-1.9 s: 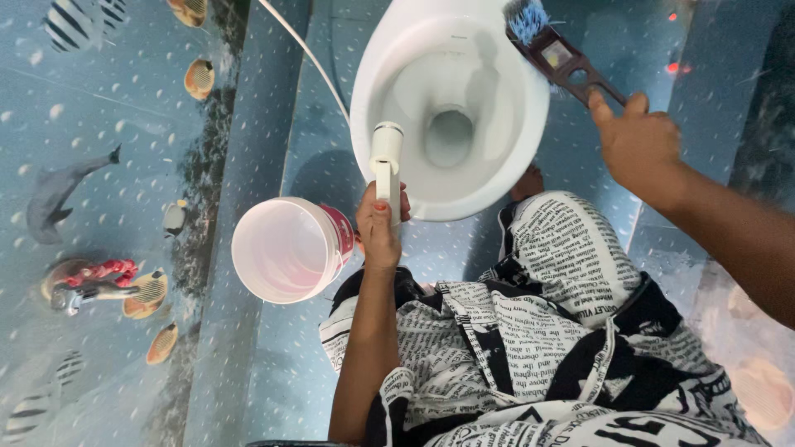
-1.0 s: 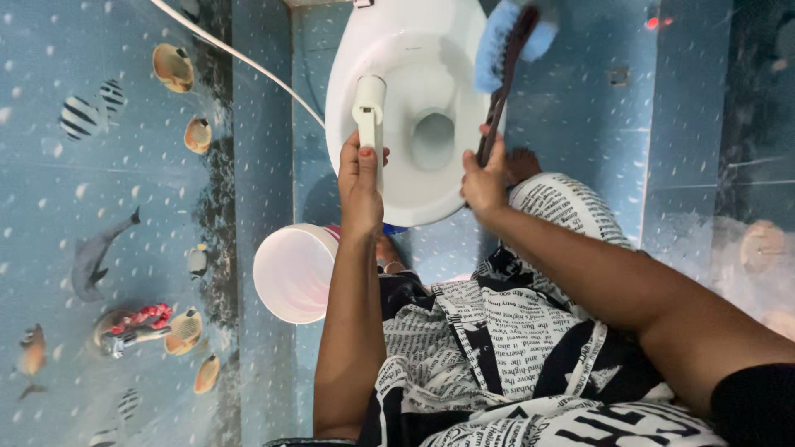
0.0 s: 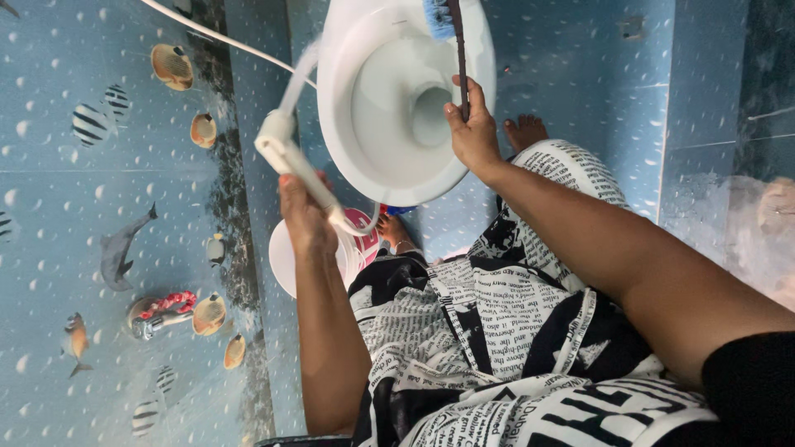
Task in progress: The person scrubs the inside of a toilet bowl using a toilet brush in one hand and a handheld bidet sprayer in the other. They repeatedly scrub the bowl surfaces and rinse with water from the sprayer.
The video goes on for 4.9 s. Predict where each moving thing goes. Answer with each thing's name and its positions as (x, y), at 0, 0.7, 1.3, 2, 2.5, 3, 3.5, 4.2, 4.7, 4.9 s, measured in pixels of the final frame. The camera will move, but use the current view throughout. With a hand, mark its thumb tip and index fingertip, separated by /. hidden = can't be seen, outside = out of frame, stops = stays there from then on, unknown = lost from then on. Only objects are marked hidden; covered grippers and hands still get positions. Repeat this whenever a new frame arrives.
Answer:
dark toilet brush with blue bristles: (460, 43) (431, 76) (431, 106) (417, 32) (425, 141) (444, 44) (440, 72) (429, 122) (420, 160) (429, 158)
white handheld bidet sprayer: (298, 164) (305, 194) (328, 205) (324, 188) (337, 177) (332, 177) (327, 176) (329, 182) (348, 179) (354, 183)
left hand: (286, 179)/(298, 168) (287, 217)/(313, 192) (326, 238)/(331, 205) (317, 222)/(335, 190) (330, 210)/(346, 183) (323, 211)/(343, 182) (317, 215)/(344, 184) (314, 219)/(346, 184) (339, 206)/(360, 185) (347, 207)/(366, 187)
right hand: (448, 106)/(459, 77) (433, 127)/(436, 96) (436, 107)/(427, 114) (411, 19)/(405, 17) (472, 151)/(435, 134) (509, 30)/(458, 41) (482, 49)/(451, 52) unknown

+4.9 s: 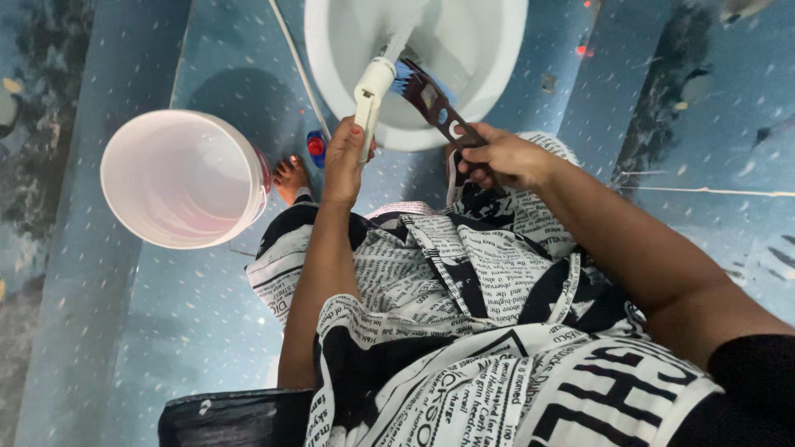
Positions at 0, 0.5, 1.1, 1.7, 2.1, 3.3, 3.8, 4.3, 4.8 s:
dark toilet brush with blue bristles: (445, 115) (432, 109) (436, 84) (439, 63) (415, 9) (412, 68) (405, 42) (407, 72) (409, 83)
white handheld bidet sprayer: (369, 107) (363, 120) (354, 70) (341, 76) (337, 84) (327, 92) (338, 87) (348, 85) (356, 82)
left hand: (356, 127)/(372, 118) (342, 133)/(359, 137) (332, 96)/(357, 91) (323, 99)/(348, 102) (316, 102)/(344, 99) (318, 99)/(339, 115) (331, 98)/(342, 116) (339, 99)/(348, 117) (348, 95)/(349, 107)
right hand: (464, 154)/(454, 134) (456, 147)/(449, 123) (507, 29)/(469, 14) (479, 78)/(470, 73) (425, 55)/(416, 36) (465, 103)/(429, 64) (454, 90)/(421, 50) (455, 113)/(417, 79) (453, 114)/(419, 86)

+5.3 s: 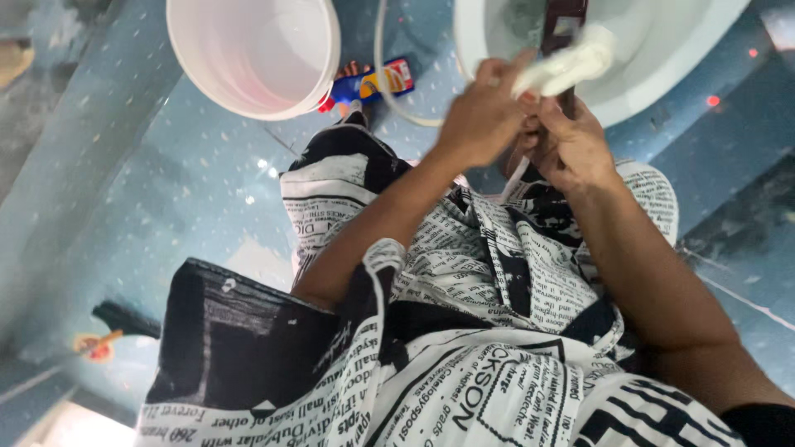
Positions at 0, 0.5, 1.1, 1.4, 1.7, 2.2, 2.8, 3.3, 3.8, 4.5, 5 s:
dark toilet brush with blue bristles: (565, 27) (535, 11) (527, 24) (522, 25) (514, 48) (504, 53) (508, 57) (518, 37) (617, 55) outside outside
white handheld bidet sprayer: (556, 70) (557, 77) (551, 97) (544, 96) (543, 112) (516, 113) (506, 107) (532, 92) (512, 98) (492, 76) (488, 50)
blue cleaner bottle with red cap: (370, 83) (370, 83) (383, 83) (384, 89) (383, 108) (387, 106) (404, 128) (393, 131) (378, 135) stops
left hand: (528, 97)/(522, 54) (376, 70)/(372, 71) (346, 101)/(336, 105) (340, 104)/(333, 111) (342, 109)/(338, 115) (370, 117)/(361, 117) (388, 133)/(380, 126) (508, 103)/(507, 71) (495, 115)/(495, 119) (478, 88)/(483, 105) (478, 58)/(483, 81)
right hand: (544, 101)/(538, 91) (522, 73)/(534, 49) (509, 107)/(528, 70) (503, 104)/(521, 74) (506, 116)/(517, 93) (489, 112)/(498, 97) (484, 104)/(495, 94) (498, 105)/(502, 81) (588, 132)/(612, 101) (622, 70)/(630, 38) (592, 59)/(614, 22)

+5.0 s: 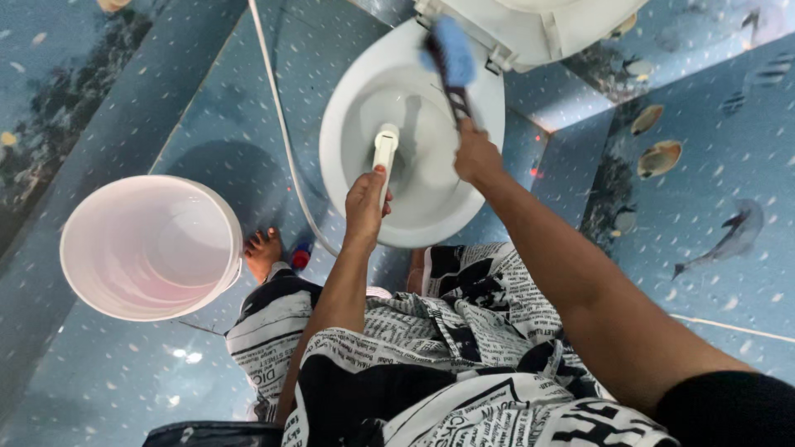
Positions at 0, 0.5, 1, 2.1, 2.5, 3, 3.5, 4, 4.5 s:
dark toilet brush with blue bristles: (456, 93) (493, 152) (467, 132) (411, 74) (406, 127) (415, 92) (454, 160) (412, 131) (400, 202)
white handheld bidet sprayer: (384, 161) (384, 162) (380, 158) (371, 155) (355, 154) (358, 157) (362, 154) (360, 152) (345, 151)
left hand: (378, 169)/(387, 185) (369, 166)/(391, 180) (366, 165)/(393, 176) (353, 172)/(380, 173) (335, 173)/(368, 166) (342, 171)/(370, 172) (347, 167)/(373, 170) (343, 168)/(373, 168) (331, 167)/(364, 169)
right hand: (462, 154)/(466, 127) (501, 202)/(503, 177) (474, 184)/(479, 166) (447, 132)/(445, 111) (449, 168)/(439, 147) (443, 149)/(433, 128) (456, 180)/(452, 173) (427, 149)/(425, 144) (444, 247)/(423, 199)

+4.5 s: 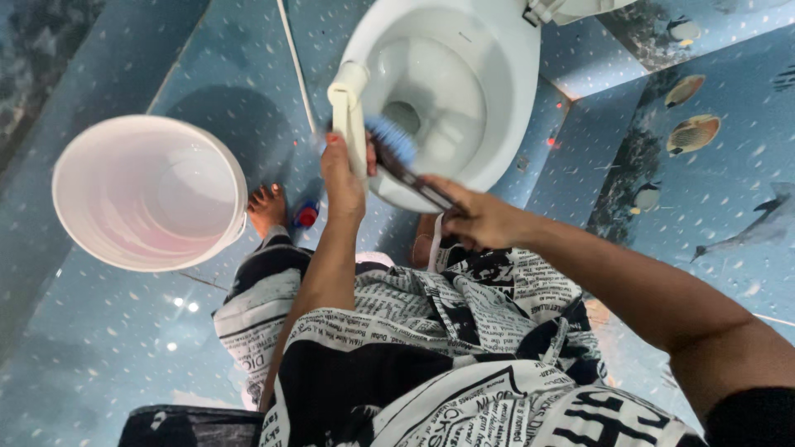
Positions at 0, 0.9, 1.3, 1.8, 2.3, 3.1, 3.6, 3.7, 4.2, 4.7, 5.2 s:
dark toilet brush with blue bristles: (407, 176) (557, 63) (528, 64) (544, 58) (526, 76) (461, 85) (444, 123) (456, 116) (491, 108) (509, 116) (507, 106)
white handheld bidet sprayer: (349, 117) (378, 115) (384, 117) (387, 112) (382, 116) (386, 112) (391, 111) (390, 111) (390, 118) (420, 139) (421, 149)
left hand: (333, 135)/(369, 137) (355, 128)/(389, 135) (365, 129)/(394, 136) (365, 128)/(395, 137) (361, 130)/(392, 139) (361, 130)/(393, 135) (366, 127)/(397, 133) (365, 126)/(398, 131) (365, 131)/(398, 134) (407, 137)/(412, 164) (406, 139)/(414, 175)
right hand: (452, 227)/(432, 174) (608, 105)/(570, 71) (589, 103)/(548, 73) (605, 90)/(566, 65) (579, 111)/(540, 82) (497, 122)/(464, 102) (493, 133)/(457, 115) (496, 134)/(461, 116) (517, 137)/(482, 127) (538, 126)/(503, 118) (535, 135)/(499, 118)

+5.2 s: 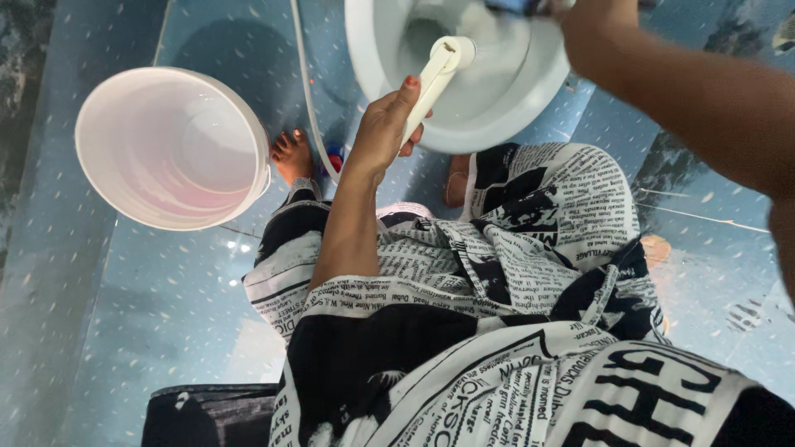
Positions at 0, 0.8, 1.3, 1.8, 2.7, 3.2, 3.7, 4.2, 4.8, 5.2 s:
dark toilet brush with blue bristles: (534, 7) outside (453, 107) (430, 72) (478, 130) (498, 85) (462, 100) (450, 78) (455, 86) (453, 95)
white handheld bidet sprayer: (430, 87) (351, 69) (356, 61) (366, 63) (368, 76) (358, 120) (361, 103) (385, 121) (375, 105) (384, 108)
left hand: (408, 78)/(427, 118) (325, 86)/(363, 91) (335, 78)/(371, 86) (344, 77)/(377, 88) (351, 88)/(376, 100) (347, 124)/(367, 133) (352, 102)/(370, 116) (375, 132)/(384, 144) (370, 111)/(381, 123) (379, 112)/(388, 128)
right hand: (573, 38)/(526, 26) (456, 61)/(445, 21) (502, 136)/(470, 106) (446, 99)/(436, 91) (507, 172)/(487, 141) (483, 153)/(495, 121) (453, 159)/(461, 121) (450, 154)/(456, 112) (456, 159)/(460, 115) (458, 160)/(459, 125)

